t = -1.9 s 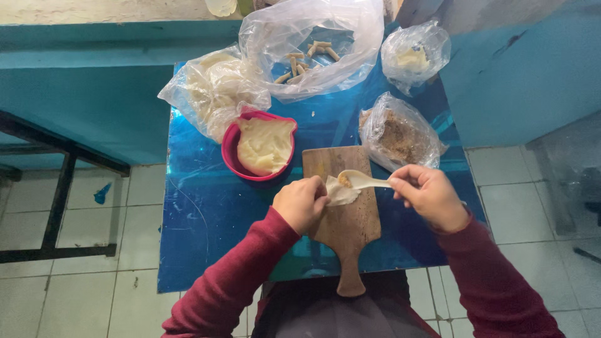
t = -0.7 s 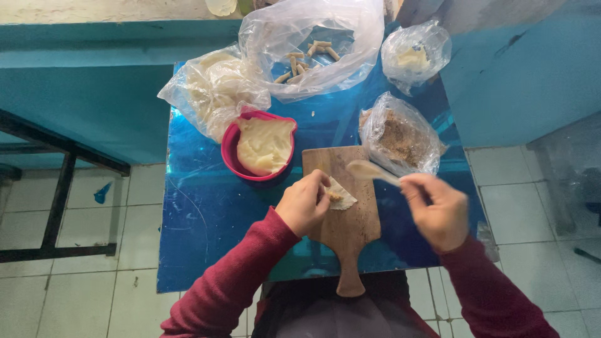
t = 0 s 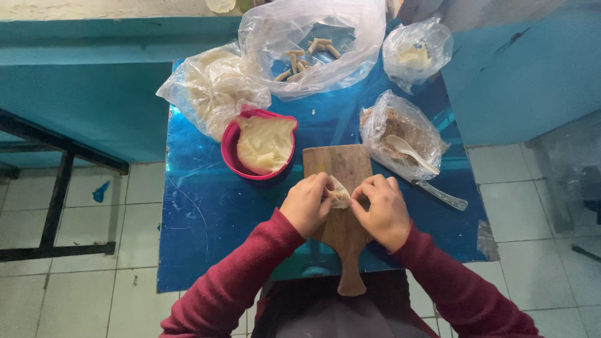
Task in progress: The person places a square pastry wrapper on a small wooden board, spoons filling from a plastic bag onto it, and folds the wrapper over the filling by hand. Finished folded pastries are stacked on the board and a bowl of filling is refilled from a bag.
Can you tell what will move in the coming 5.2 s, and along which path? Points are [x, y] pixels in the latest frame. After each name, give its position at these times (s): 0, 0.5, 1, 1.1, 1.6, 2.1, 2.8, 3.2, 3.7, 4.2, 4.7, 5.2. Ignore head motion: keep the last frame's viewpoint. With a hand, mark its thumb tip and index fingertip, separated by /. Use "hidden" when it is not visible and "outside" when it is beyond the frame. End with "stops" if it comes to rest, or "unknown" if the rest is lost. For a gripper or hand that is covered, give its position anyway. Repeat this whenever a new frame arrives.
pastry wrapper with brown filling: [338, 194] [336, 193] [335, 191] [334, 192] [335, 189] [334, 186] [333, 185] [333, 184] stops
left hand: [328, 197]/[327, 187] [330, 198]/[330, 189] [326, 201]/[329, 199] [326, 202]/[329, 199] [331, 203]/[329, 198] [330, 194]/[327, 192] [327, 197]/[325, 191] [327, 188]/[322, 187] [323, 192]/[323, 190] [326, 191]/[323, 187] [324, 184]/[320, 181] [324, 185]/[324, 180]
right hand: [351, 201]/[355, 197] [349, 197]/[349, 188] [347, 209]/[343, 200] [349, 211]/[341, 200] [345, 212]/[343, 203] [341, 195]/[344, 194] [340, 196]/[340, 193] [337, 189]/[345, 183] [339, 190]/[339, 187] [339, 187]/[339, 181] stops

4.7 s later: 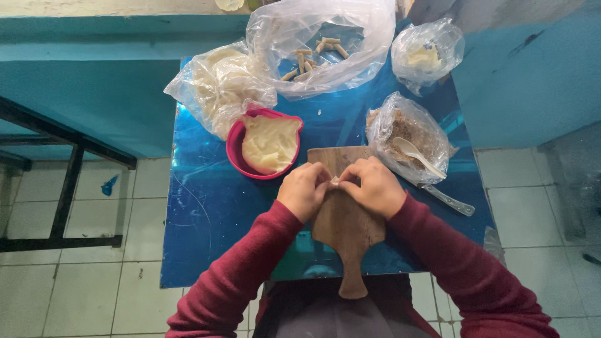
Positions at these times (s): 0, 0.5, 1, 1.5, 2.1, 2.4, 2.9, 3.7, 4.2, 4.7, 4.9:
pastry wrapper with brown filling: [334, 182] [334, 182] [332, 176] [335, 163] hidden hidden hidden hidden hidden hidden hidden
clear plastic bag of pastry wrappers: [221, 89] [221, 89] [221, 89] [221, 89] [225, 76] [229, 82] [221, 85] [220, 86] stops
thin pale pastry wrapper: hidden hidden hidden hidden hidden hidden hidden [226, 107] [336, 179] [338, 189] [340, 188]
left hand: [329, 185]/[324, 182] [329, 185]/[328, 181] [321, 182]/[328, 172] [272, 149]/[280, 126] [249, 95]/[244, 77] [215, 81]/[207, 80] [227, 120]/[209, 100] [226, 113]/[217, 105] [332, 188]/[346, 170] [330, 190]/[331, 193] [333, 192]/[334, 195]
right hand: [342, 186]/[345, 183] [343, 184]/[341, 183] [344, 185]/[340, 176] [339, 168]/[340, 162] [353, 105]/[356, 64] [440, 119]/[448, 79] [505, 138]/[520, 97] [474, 149]/[495, 104] [345, 189]/[342, 171] [351, 196]/[352, 190] [348, 195]/[351, 182]

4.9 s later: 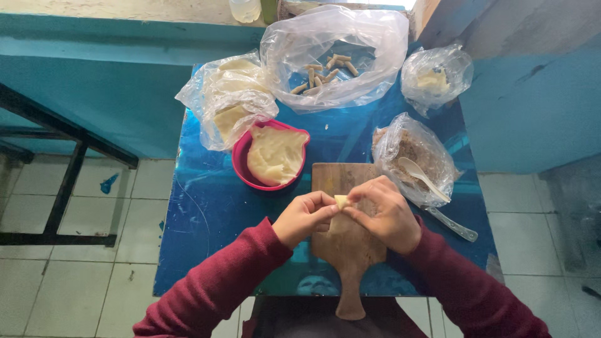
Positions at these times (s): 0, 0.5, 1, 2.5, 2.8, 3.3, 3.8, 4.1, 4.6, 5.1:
thin pale pastry wrapper: hidden hidden hidden hidden hidden hidden [346, 186] [341, 196] [342, 204] [341, 192]
thin pale pastry wrapper: [342, 204] [340, 201] [341, 196] [312, 184] [319, 187] [336, 196] [306, 182] [309, 183] stops
left hand: [334, 208]/[335, 211] [331, 206]/[337, 195] [336, 208]/[338, 192] [295, 192]/[297, 174] [303, 196]/[307, 178] [322, 201]/[326, 188] [292, 190]/[293, 174] [295, 190]/[297, 174] stops
right hand: [349, 212]/[353, 199] [347, 221]/[349, 203] [350, 211]/[349, 204] [359, 184]/[357, 177] [354, 193]/[358, 189] [352, 192]/[353, 186] [364, 181]/[361, 176] [346, 191]/[347, 186] [344, 194]/[342, 191] [348, 184]/[349, 178]

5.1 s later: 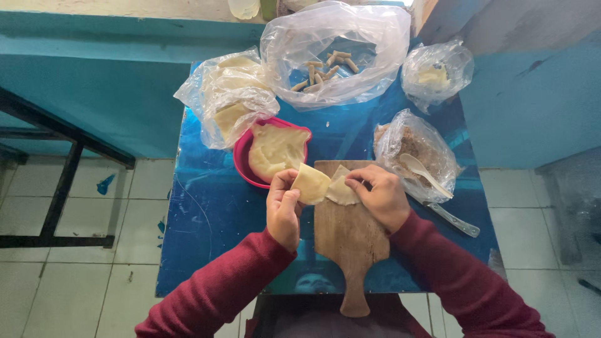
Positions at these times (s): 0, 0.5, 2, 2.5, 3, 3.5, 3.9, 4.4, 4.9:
thin pale pastry wrapper: [311, 184] [329, 194] [334, 203] [339, 190] [340, 208] [344, 199] [346, 200] [350, 205] [349, 208]
left hand: [296, 190]/[298, 174] [315, 194]/[321, 185] [329, 204]/[329, 201] [317, 198]/[320, 193] [330, 203]/[332, 200] [336, 200]/[330, 184] [340, 205]/[333, 189] [345, 211]/[344, 201] [343, 210]/[340, 201]
right hand: [349, 182]/[349, 175] [350, 182]/[350, 178] [346, 205]/[343, 197] [363, 184]/[361, 183] [349, 216]/[350, 207] [355, 206]/[360, 197] [359, 201]/[369, 179] [356, 203]/[363, 183] [353, 208]/[354, 200]

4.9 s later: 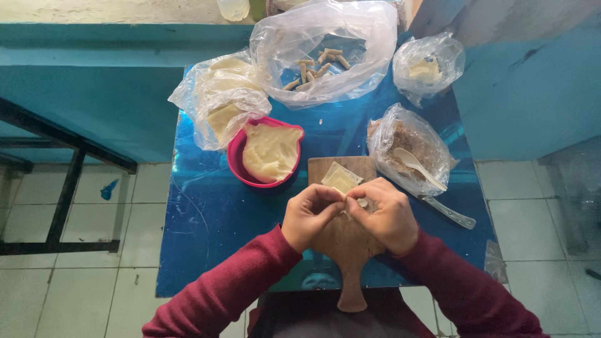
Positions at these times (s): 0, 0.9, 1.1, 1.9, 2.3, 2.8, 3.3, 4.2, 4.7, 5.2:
thin pale pastry wrapper: [347, 204] [349, 208] [340, 205] [341, 211] [331, 209] [347, 199] [346, 206] [342, 210] stops
thin pale pastry wrapper: hidden hidden hidden hidden [353, 218] [413, 206] [372, 201] [342, 228] [350, 225] [350, 225]
left hand: [340, 207]/[338, 198] [346, 214]/[334, 190] [347, 216]/[335, 189] [347, 227]/[331, 198] [327, 214]/[324, 198] [334, 194]/[331, 182] [331, 204]/[322, 183] [259, 113]/[245, 114] [245, 111]/[249, 117] [244, 105]/[247, 114]
right hand: [350, 204]/[351, 196] [357, 208]/[357, 200] [355, 212]/[353, 203] [356, 224]/[357, 218] [390, 205]/[377, 204] [440, 201]/[429, 194] [370, 201]/[376, 183] [347, 211]/[349, 204] [346, 199]/[344, 189] [300, 165]/[266, 158]

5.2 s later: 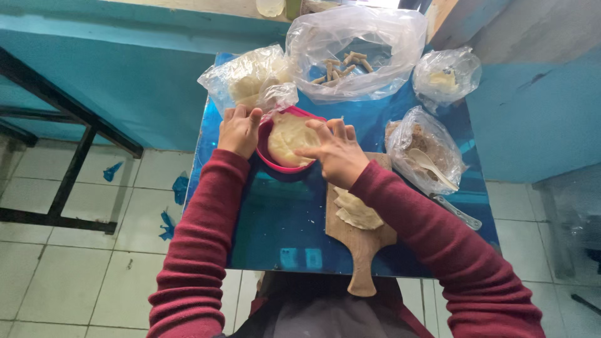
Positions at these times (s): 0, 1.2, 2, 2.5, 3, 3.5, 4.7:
left hand: [271, 95]/[268, 107] [340, 212]/[339, 178] stops
right hand: [316, 159]/[284, 149] [386, 209]/[362, 194] [371, 177]/[340, 172] [398, 179]/[355, 180] [374, 178]/[346, 167] [380, 170]/[356, 158] [392, 207]/[358, 199]

